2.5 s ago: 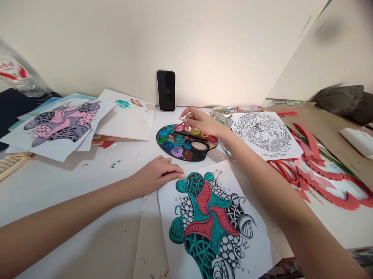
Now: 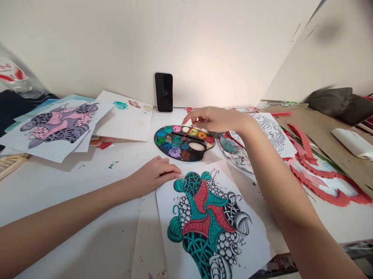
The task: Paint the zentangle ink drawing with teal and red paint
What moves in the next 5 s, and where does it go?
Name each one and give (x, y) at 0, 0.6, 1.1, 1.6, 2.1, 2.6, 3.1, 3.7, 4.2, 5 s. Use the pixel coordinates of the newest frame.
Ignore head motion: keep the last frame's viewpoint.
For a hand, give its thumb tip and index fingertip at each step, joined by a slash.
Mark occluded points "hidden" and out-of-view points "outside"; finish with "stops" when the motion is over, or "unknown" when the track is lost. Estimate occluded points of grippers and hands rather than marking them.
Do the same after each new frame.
thin red paintbrush: (195, 122) (227, 135) (234, 143) (229, 159) (235, 169) (236, 176) (241, 191) (232, 211) (237, 227) (226, 213)
teal and red zentangle drawing sheet: (208, 212) (208, 212) (208, 212) (208, 212) (208, 212) (208, 212) (198, 225) (180, 230) (179, 228) (170, 231)
left hand: (182, 175)/(179, 179) (181, 174)/(181, 176) (181, 173)/(180, 176) (181, 173)/(179, 177) (182, 178)/(179, 183) (181, 178)/(180, 179) (176, 180)/(175, 180) (170, 182)/(161, 180) (166, 175)/(160, 176) (174, 180)/(166, 182)
right hand: (195, 125)/(183, 126) (219, 128)/(208, 137) (252, 127)/(239, 140) (238, 143)/(231, 159) (234, 153)/(231, 172) (230, 158)/(226, 184) (228, 178)/(231, 207) (209, 211)/(220, 233) (199, 227)/(235, 234) (196, 215)/(217, 232)

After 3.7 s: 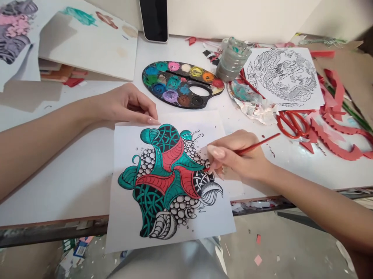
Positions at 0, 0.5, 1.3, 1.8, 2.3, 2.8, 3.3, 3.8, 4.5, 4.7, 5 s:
thin red paintbrush: (242, 152) (246, 167) (233, 155) (235, 142) (241, 143) (234, 150) stops
teal and red zentangle drawing sheet: (174, 172) (174, 171) (165, 175) (159, 151) (165, 170) stops
left hand: (162, 124)/(153, 128) (158, 120)/(152, 123) (168, 125)/(159, 129) (150, 96)/(132, 104) (158, 120)/(138, 124) (158, 123)/(140, 126) stops
right hand: (212, 150)/(221, 176) (197, 168)/(240, 176) (194, 157)/(217, 175) (211, 127)/(217, 159) (197, 138)/(237, 155) (193, 154)/(226, 162) (194, 152)/(226, 163) (193, 150)/(228, 158) stops

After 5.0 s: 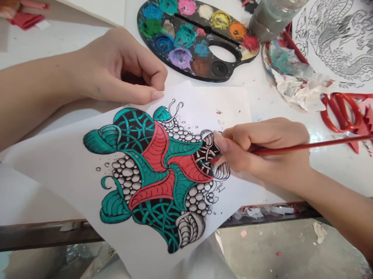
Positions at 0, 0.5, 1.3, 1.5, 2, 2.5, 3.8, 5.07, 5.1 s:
thin red paintbrush: (287, 149) (287, 148) (287, 148) (287, 147) (283, 142) (282, 145) (284, 144) stops
right hand: (214, 145)/(265, 161) (215, 145)/(266, 160) (212, 149)/(268, 161) (210, 150)/(264, 161) (207, 150)/(259, 164) (212, 150)/(258, 168) (208, 149)/(262, 161) (210, 145)/(256, 166) (210, 146)/(255, 167)

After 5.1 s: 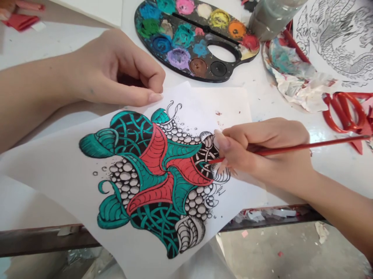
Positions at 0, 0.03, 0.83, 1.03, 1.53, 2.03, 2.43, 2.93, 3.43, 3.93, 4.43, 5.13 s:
thin red paintbrush: (288, 150) (288, 149) (287, 149) (288, 149) (287, 147) (286, 150) (287, 149) (299, 146) (303, 151) stops
teal and red zentangle drawing sheet: (167, 170) (167, 170) (167, 171) (166, 171) (167, 171) (168, 170) (168, 170) (169, 172) (178, 164) stops
left hand: (163, 102)/(135, 104) (164, 101)/(134, 103) (160, 101)/(139, 106) (163, 100)/(137, 105) (163, 99)/(137, 104) (165, 102)/(140, 106) (165, 102)/(136, 105) (166, 103)/(136, 105) (177, 90)/(159, 100) (176, 91)/(160, 99) (178, 91)/(161, 100) (178, 94)/(162, 103)
right hand: (210, 148)/(257, 169) (209, 149)/(256, 171) (207, 152)/(265, 165) (206, 153)/(262, 166) (208, 154)/(260, 169) (212, 150)/(258, 172) (214, 149)/(251, 174) (212, 147)/(271, 167) (215, 153)/(285, 161) (227, 151)/(287, 153) (226, 153)/(287, 155) (225, 154)/(283, 157)

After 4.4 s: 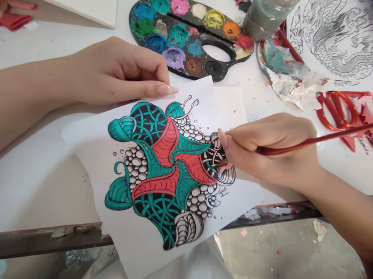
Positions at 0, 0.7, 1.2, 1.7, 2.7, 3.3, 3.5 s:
thin red paintbrush: (293, 147) (293, 146) (294, 147) (293, 144) (297, 145) (300, 144) (306, 142)
right hand: (220, 151)/(279, 152) (220, 153)/(275, 154) (219, 152)/(272, 158) (221, 150)/(277, 151) (220, 150)/(280, 149) (221, 150)/(278, 149) (219, 152)/(280, 150)

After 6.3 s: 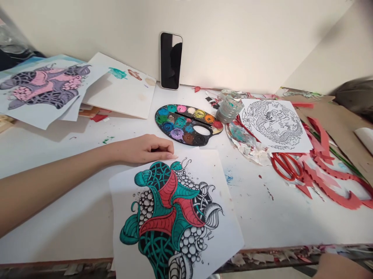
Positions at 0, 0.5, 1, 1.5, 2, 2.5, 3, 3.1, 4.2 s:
thin red paintbrush: hidden (315, 225) (230, 138) (200, 107) (192, 110) (187, 112) (182, 110) (182, 110) (185, 109)

